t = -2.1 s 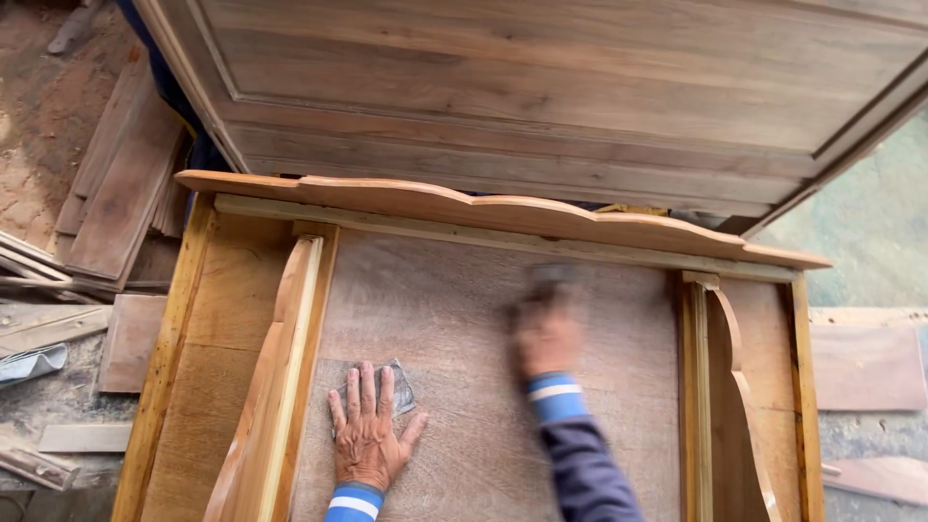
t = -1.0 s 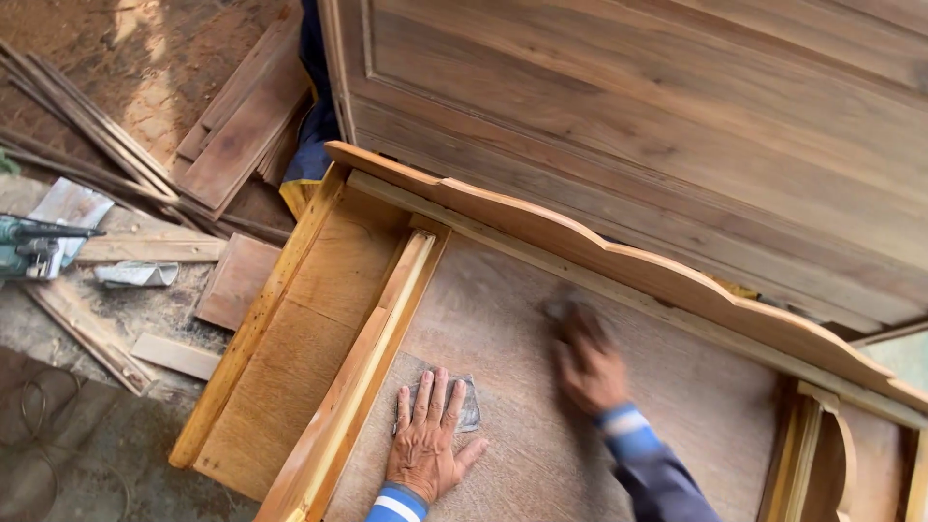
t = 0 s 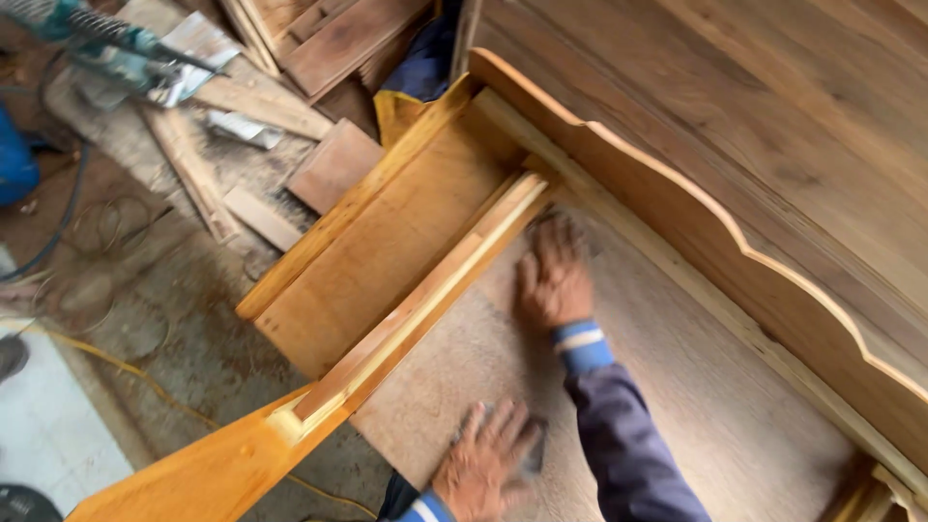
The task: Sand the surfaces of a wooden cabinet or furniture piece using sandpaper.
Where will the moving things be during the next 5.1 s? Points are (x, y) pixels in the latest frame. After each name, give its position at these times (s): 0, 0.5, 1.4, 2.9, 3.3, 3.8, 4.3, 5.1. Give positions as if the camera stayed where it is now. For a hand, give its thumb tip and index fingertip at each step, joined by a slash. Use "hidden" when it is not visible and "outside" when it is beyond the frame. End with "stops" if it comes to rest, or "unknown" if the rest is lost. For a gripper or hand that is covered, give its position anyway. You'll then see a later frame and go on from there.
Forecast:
dark grey folded sandpaper: (516, 441) (510, 467) (509, 471) (497, 338) (489, 333) (500, 335) (505, 328) (505, 324)
light grey folded sandpaper: (555, 235) (547, 230) (505, 271) (635, 372) (537, 317) (646, 336) (780, 449) (645, 295)
left hand: (533, 489)/(530, 423) (529, 517)/(532, 453) (520, 492)/(530, 454) (510, 375)/(509, 319) (509, 369)/(507, 313) (514, 370)/(510, 311) (517, 367)/(514, 308) (517, 362)/(514, 303)
right hand: (522, 259)/(542, 224) (520, 248)/(529, 215) (481, 291)/(512, 247) (619, 380)/(642, 356) (542, 333)/(577, 309) (617, 348)/(657, 326) (751, 452)/(792, 445) (595, 296)/(644, 280)

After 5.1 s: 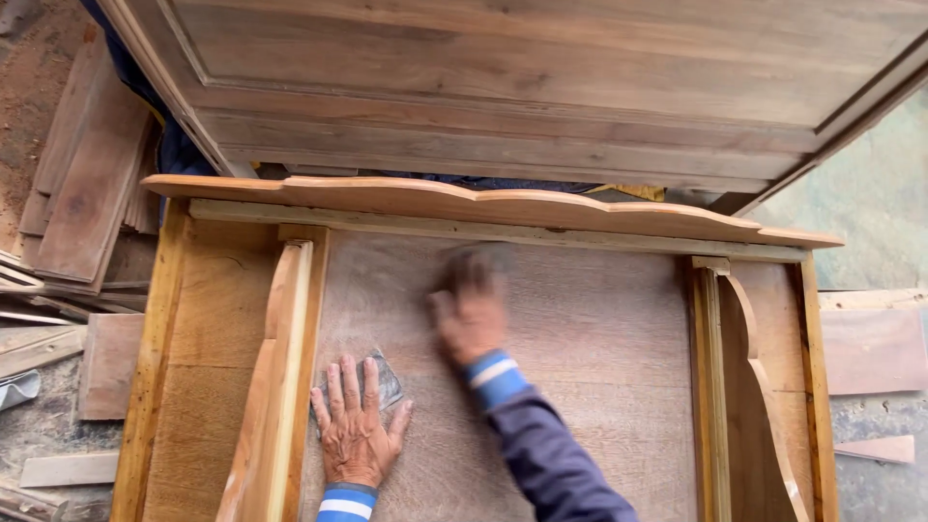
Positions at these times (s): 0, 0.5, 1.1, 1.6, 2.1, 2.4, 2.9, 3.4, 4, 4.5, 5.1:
dark grey folded sandpaper: (374, 383) (375, 387) (380, 387) (376, 390) (371, 384) (371, 380) (374, 386) (378, 384) (376, 385) (375, 382) (603, 356)
light grey folded sandpaper: (476, 268) (578, 282) (564, 282) (552, 277) (455, 261) (585, 289) (629, 290) (554, 306) (624, 336) (541, 345) (638, 409)
left hand: (409, 405)/(368, 361) (409, 406)/(369, 361) (413, 403)/(370, 359) (414, 405)/(370, 359) (411, 402)/(369, 356) (409, 401)/(368, 355) (410, 404)/(369, 359) (413, 404)/(374, 360) (409, 407)/(370, 362) (410, 407)/(370, 362) (637, 391)/(627, 337)
right hand: (439, 298)/(467, 257) (555, 294)/(564, 278) (542, 298)/(555, 266) (537, 302)/(547, 271) (455, 297)/(450, 256) (498, 315)/(504, 274) (613, 303)/(628, 273) (546, 328)/(558, 293) (620, 357)/(626, 325) (540, 363)/(549, 333) (617, 425)/(645, 399)

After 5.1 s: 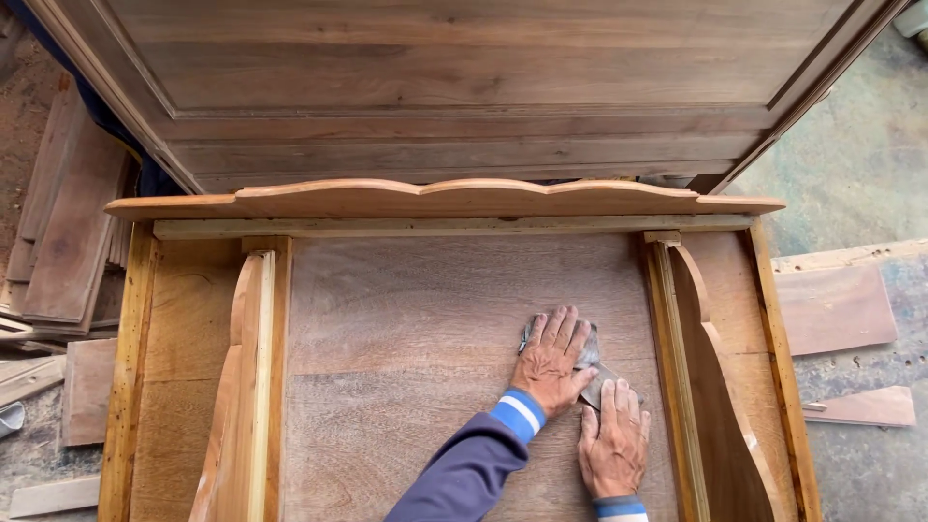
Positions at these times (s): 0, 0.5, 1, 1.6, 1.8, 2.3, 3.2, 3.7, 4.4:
dark grey folded sandpaper: (563, 342) (527, 285) (470, 287) (479, 288) (606, 288) (380, 468) (368, 476) stops
light grey folded sandpaper: (605, 393) (614, 388) (612, 389) (620, 388) (614, 390) (346, 282) (422, 365) (334, 373) (384, 388)
left hand: (597, 373)/(584, 321) (571, 301)/(538, 261) (513, 305)/(488, 265) (525, 301)/(499, 263) (644, 317)/(623, 267) (430, 466)/(379, 439) (417, 468)/(362, 446) (418, 467)/(358, 445) (419, 477)/(363, 453)
right hand: (586, 410)/(611, 382) (595, 411)/(623, 383) (597, 414)/(621, 384) (604, 413)/(628, 382) (599, 412)/(623, 382) (347, 315)/(341, 275) (426, 396)/(400, 363) (342, 400)/(316, 369) (401, 421)/(365, 394)

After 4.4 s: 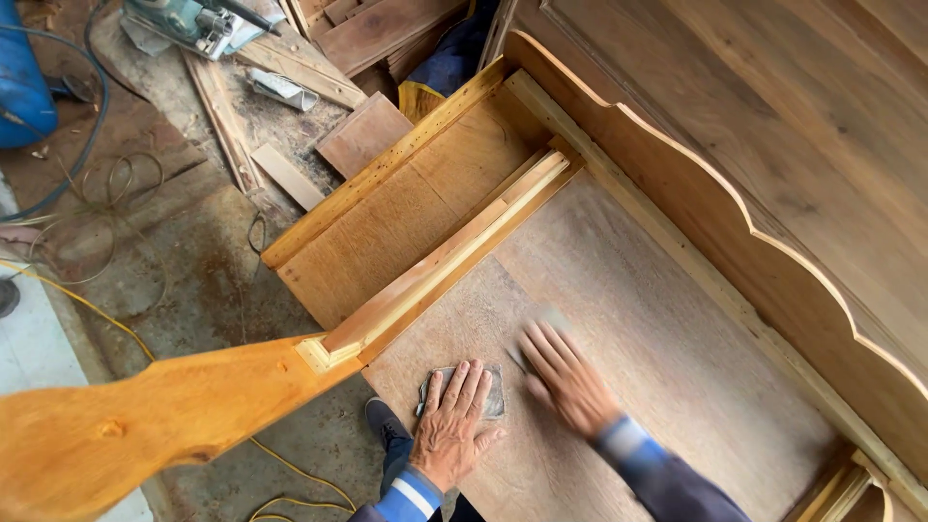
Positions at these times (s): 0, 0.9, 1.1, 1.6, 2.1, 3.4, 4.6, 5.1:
dark grey folded sandpaper: (465, 391) (466, 371) (472, 367) (502, 342) (532, 320) (538, 322) (542, 320) (546, 320)
light grey folded sandpaper: (539, 344) outside (624, 432) (642, 496) outside outside outside outside
left hand: (502, 430)/(483, 371) (488, 416)/(489, 355) (489, 409)/(496, 353) (514, 380)/(517, 326) (544, 354)/(547, 297) (553, 358)/(553, 299) stops
right hand: (527, 379)/(522, 333) (701, 514)/(731, 501) (548, 421)/(575, 404) (606, 479)/(639, 466) outside outside outside outside

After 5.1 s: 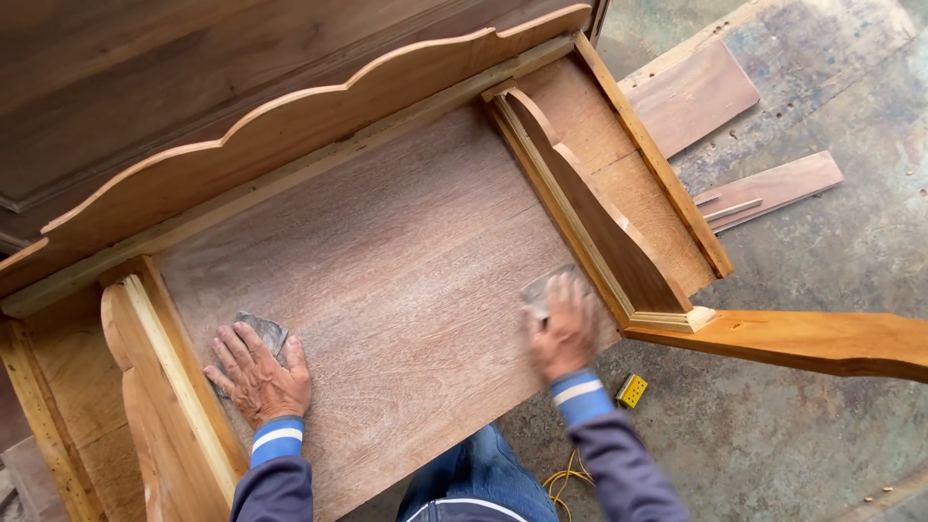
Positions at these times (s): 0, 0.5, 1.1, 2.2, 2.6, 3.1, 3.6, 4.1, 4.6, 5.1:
dark grey folded sandpaper: (255, 342) (252, 343) (251, 342) (251, 342) (254, 344) (252, 345) (261, 362) (318, 459) (315, 484) (317, 490)
light grey folded sandpaper: (552, 293) (516, 296) (376, 370) (399, 335) (361, 355) (356, 312) (334, 364) (236, 371) (324, 335) (399, 303)
left hand: (293, 341)/(236, 324) (290, 341)/(233, 326) (290, 341)/(232, 325) (291, 342)/(233, 326) (293, 346)/(236, 330) (292, 346)/(235, 331) (304, 357)/(247, 342) (389, 467)/(308, 432) (376, 459)/(293, 462) (403, 498)/(297, 469)
right hand: (532, 303)/(556, 275) (494, 302)/(512, 275) (353, 408)/(360, 357) (383, 367)/(388, 321) (366, 376)/(361, 329) (346, 375)/(350, 319) (352, 403)/(334, 365) (255, 406)/(228, 380) (348, 372)/(310, 342) (429, 332)/(387, 312)

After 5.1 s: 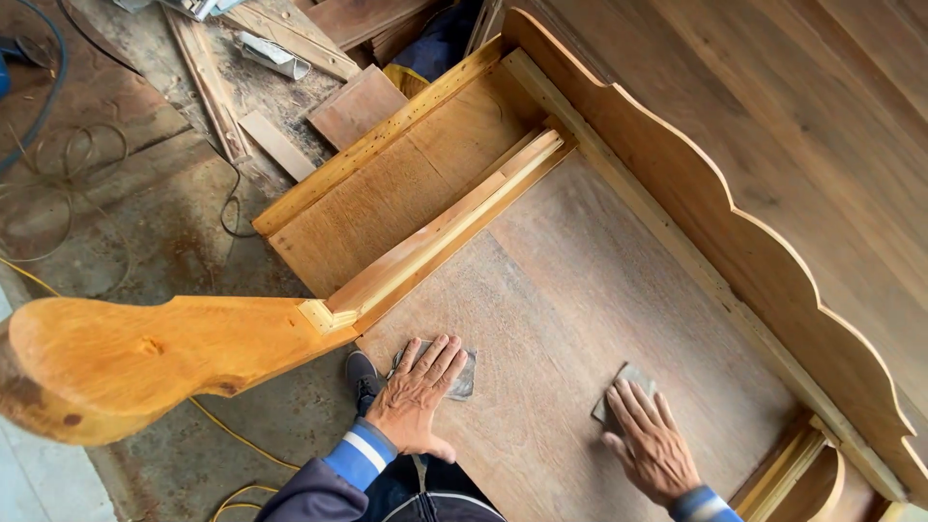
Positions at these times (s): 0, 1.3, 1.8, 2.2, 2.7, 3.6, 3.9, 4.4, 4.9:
dark grey folded sandpaper: (441, 370) (440, 382) (425, 412) (271, 257) (398, 214) (470, 219) (472, 218) stops
light grey folded sandpaper: (625, 396) (565, 401) (522, 358) (471, 279) (579, 412) (497, 455) (474, 423) (503, 415) (557, 454)
left hand: (455, 459)/(458, 349) (439, 394)/(465, 361) (421, 413)/(443, 386) (307, 305)/(300, 291) (393, 231)/(397, 232) (469, 253)/(472, 226) (470, 252)/(478, 221) (467, 246)/(468, 220) (473, 243)/(480, 215)
right hand: (604, 434)/(611, 385) (540, 454)/(549, 399) (509, 397)/(509, 347) (453, 309)/(464, 267) (542, 411)/(564, 388) (464, 453)/(483, 442) (424, 412)/(462, 411) (467, 411)/(498, 399) (521, 435)/(554, 435)

